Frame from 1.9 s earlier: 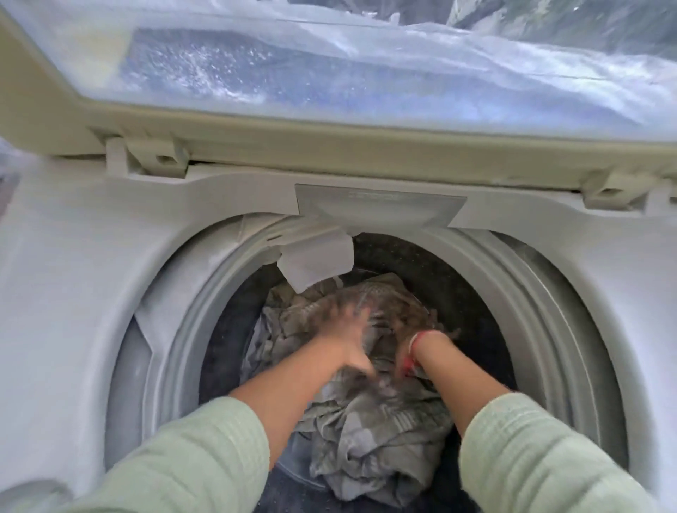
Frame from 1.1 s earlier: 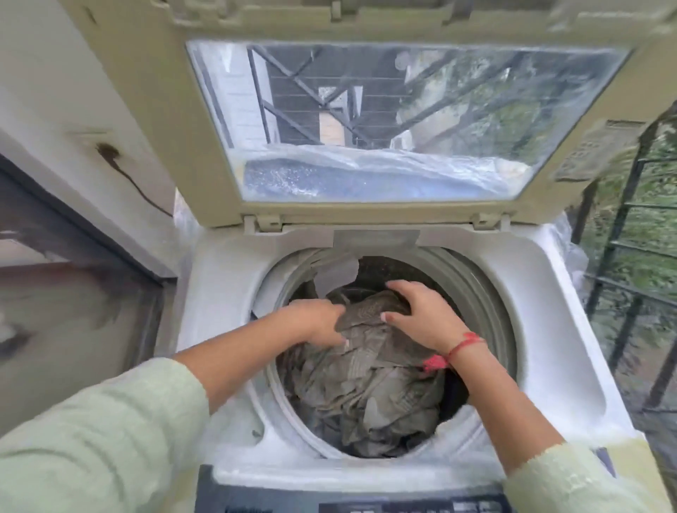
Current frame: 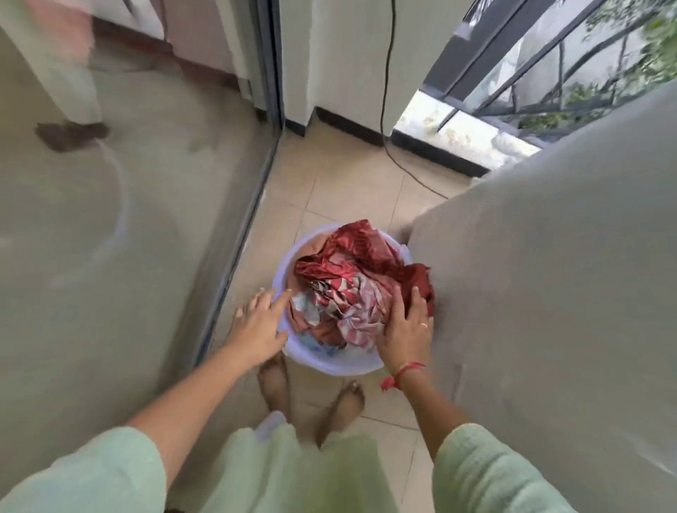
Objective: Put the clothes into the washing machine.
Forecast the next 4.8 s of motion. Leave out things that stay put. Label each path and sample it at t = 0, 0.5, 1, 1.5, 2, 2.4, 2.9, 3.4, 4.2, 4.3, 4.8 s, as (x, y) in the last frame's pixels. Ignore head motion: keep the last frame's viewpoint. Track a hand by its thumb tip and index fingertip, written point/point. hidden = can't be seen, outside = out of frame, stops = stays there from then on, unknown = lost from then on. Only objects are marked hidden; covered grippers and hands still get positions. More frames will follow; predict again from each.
red patterned curtain: (358, 283) (361, 285) (401, 302) (621, 384) hidden hidden hidden hidden hidden hidden hidden
left hand: (291, 328)/(290, 288) (327, 317)/(328, 286) (386, 315)/(392, 227) (444, 150)/(452, 157) unknown
right hand: (381, 330)/(398, 287) (426, 294)/(419, 276) (462, 288)/(473, 273) unknown

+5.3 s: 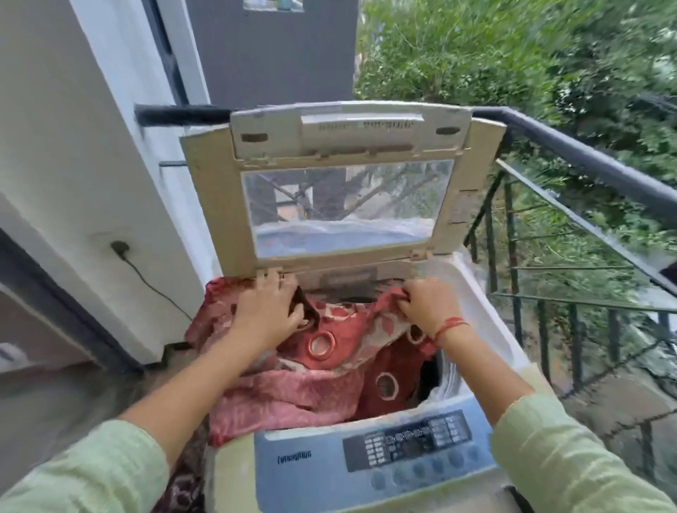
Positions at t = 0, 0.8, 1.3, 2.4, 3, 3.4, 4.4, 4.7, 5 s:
red patterned curtain: (312, 365) (323, 354) (292, 336) (279, 346) (259, 359) (283, 359) (213, 370) (260, 281) (306, 324)
left hand: (300, 305)/(287, 285) (323, 280)/(338, 269) (265, 235)/(273, 225) (341, 330)/(344, 323) (244, 322)/(242, 292) (282, 364)/(284, 317) (210, 388)/(208, 365) (215, 280)/(217, 258) (334, 356)/(335, 337)
right hand: (400, 294)/(409, 296) (397, 309)/(409, 308) (373, 296)/(369, 294) (383, 340)/(375, 325) (319, 331)/(318, 330) (416, 329)/(409, 328) (219, 341)/(210, 334) (337, 276)/(323, 252) (396, 325)/(388, 312)

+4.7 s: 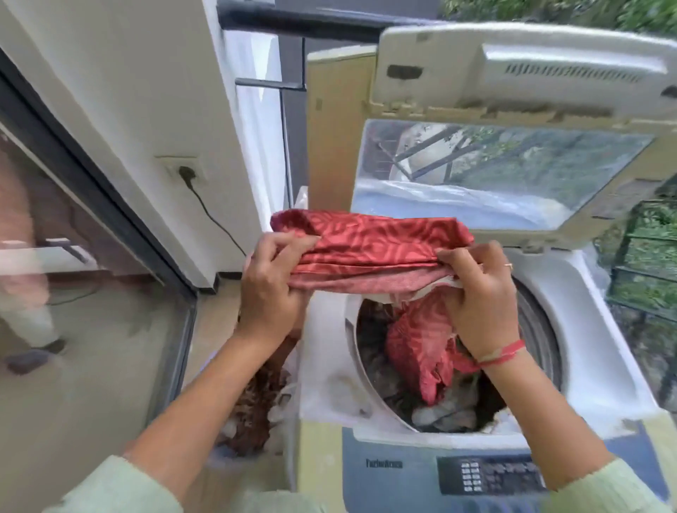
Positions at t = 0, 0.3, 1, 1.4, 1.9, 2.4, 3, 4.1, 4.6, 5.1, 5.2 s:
red patterned curtain: (376, 270) (392, 306) (304, 325) (295, 307) (475, 288) (376, 341) (329, 336) (386, 343) (360, 332) (405, 342) (402, 349)
left hand: (323, 260)/(328, 234) (424, 352)/(422, 328) (280, 354)/(257, 303) (262, 334)/(268, 318) (408, 291)/(431, 261) (363, 317)/(348, 294) (291, 326)/(295, 312) (409, 358)/(412, 284) (333, 328)/(330, 308) (414, 327)/(425, 322) (403, 343)/(407, 338)
right hand: (468, 278)/(459, 247) (498, 330)/(487, 311) (281, 318)/(280, 277) (335, 278)/(312, 260) (647, 271)/(645, 256) (405, 350)/(402, 310) (345, 331)/(320, 282) (426, 365)/(415, 329) (379, 345)/(354, 318) (493, 367)/(466, 342) (478, 391)/(465, 377)

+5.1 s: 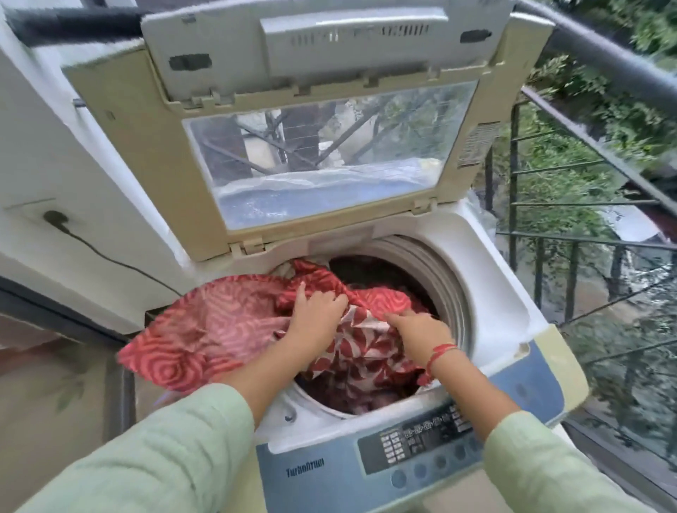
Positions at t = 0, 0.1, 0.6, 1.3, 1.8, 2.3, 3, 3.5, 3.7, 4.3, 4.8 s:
red patterned curtain: (323, 333) (325, 340) (347, 345) (351, 359) (350, 362) (350, 350) stops
orange cloth: (170, 435) (170, 435) (170, 435) (170, 435) (170, 435) (170, 435) (170, 435) (170, 435) (170, 435) (164, 433) (143, 452)
left hand: (327, 316)/(337, 308) (323, 334)/(329, 327) (302, 349)/(298, 321) (343, 395)/(324, 345) (327, 392)/(321, 352) (301, 335)/(299, 327) outside (166, 472)/(152, 446) (166, 460)/(146, 436) (150, 438)/(151, 438) (113, 448)/(117, 448)
right hand: (407, 332)/(382, 315) (402, 357)/(391, 347) (408, 338)/(397, 321) (391, 356)/(380, 327) (390, 361)/(381, 335) (322, 336)/(318, 306) (124, 509)/(122, 485) (219, 458)/(217, 431) (191, 431)/(188, 399) (195, 427)/(194, 428) (171, 466)/(167, 424)

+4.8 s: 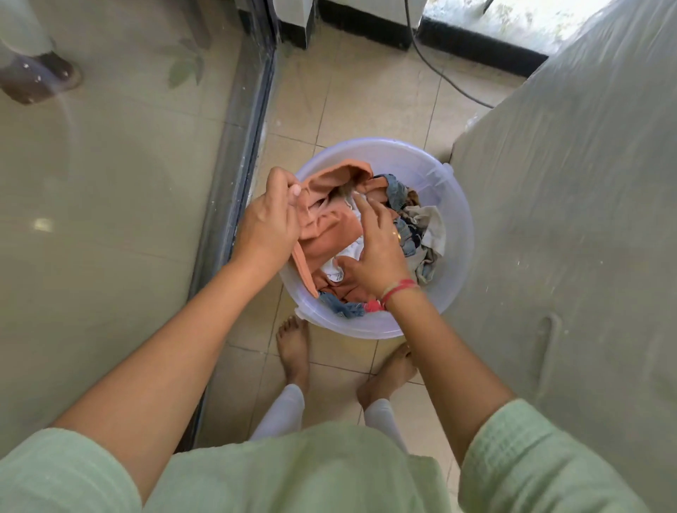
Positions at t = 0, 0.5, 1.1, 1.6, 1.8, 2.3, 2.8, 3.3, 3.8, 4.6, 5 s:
orange cloth: (328, 222) (310, 238) (360, 196) hidden hidden hidden hidden hidden hidden hidden hidden
left hand: (292, 186)/(293, 188) (281, 249)/(283, 228) (219, 99)/(253, 59) unknown
right hand: (340, 260)/(355, 197) (349, 197)/(346, 188) (602, 130)/(562, 70) unknown

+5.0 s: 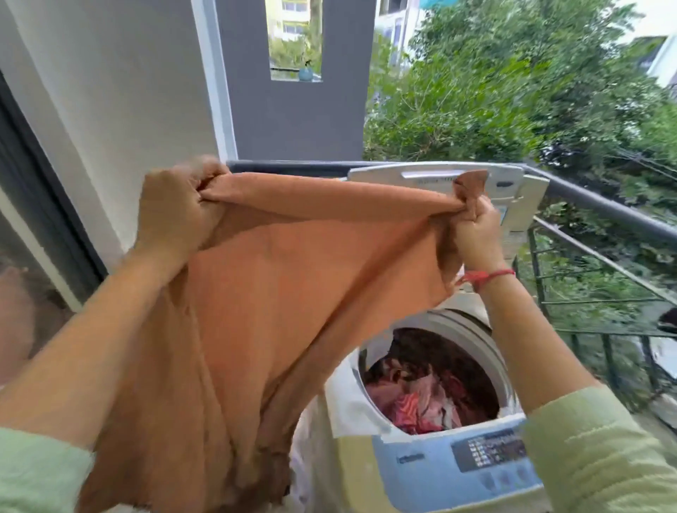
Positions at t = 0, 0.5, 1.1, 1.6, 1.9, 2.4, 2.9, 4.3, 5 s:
orange cloth: (280, 301) (382, 350) (421, 353) (316, 381) (312, 386) (331, 347) (410, 343) (340, 375) (313, 355)
left hand: (224, 181)/(232, 183) (369, 304)/(374, 299) (421, 328)/(422, 296) (280, 438)/(262, 378) (292, 413)/(299, 398) (304, 296)/(303, 297) (433, 280)/(428, 284) (287, 401)/(276, 353) (274, 378)/(273, 372)
right hand: (456, 211)/(444, 203) (448, 336)/(440, 324) (493, 344)/(478, 320) (338, 378)/(320, 333) (346, 366)/(335, 359) (407, 290)/(398, 286) (501, 327)/(492, 322) (349, 379)/(337, 319) (329, 354)/(329, 347)

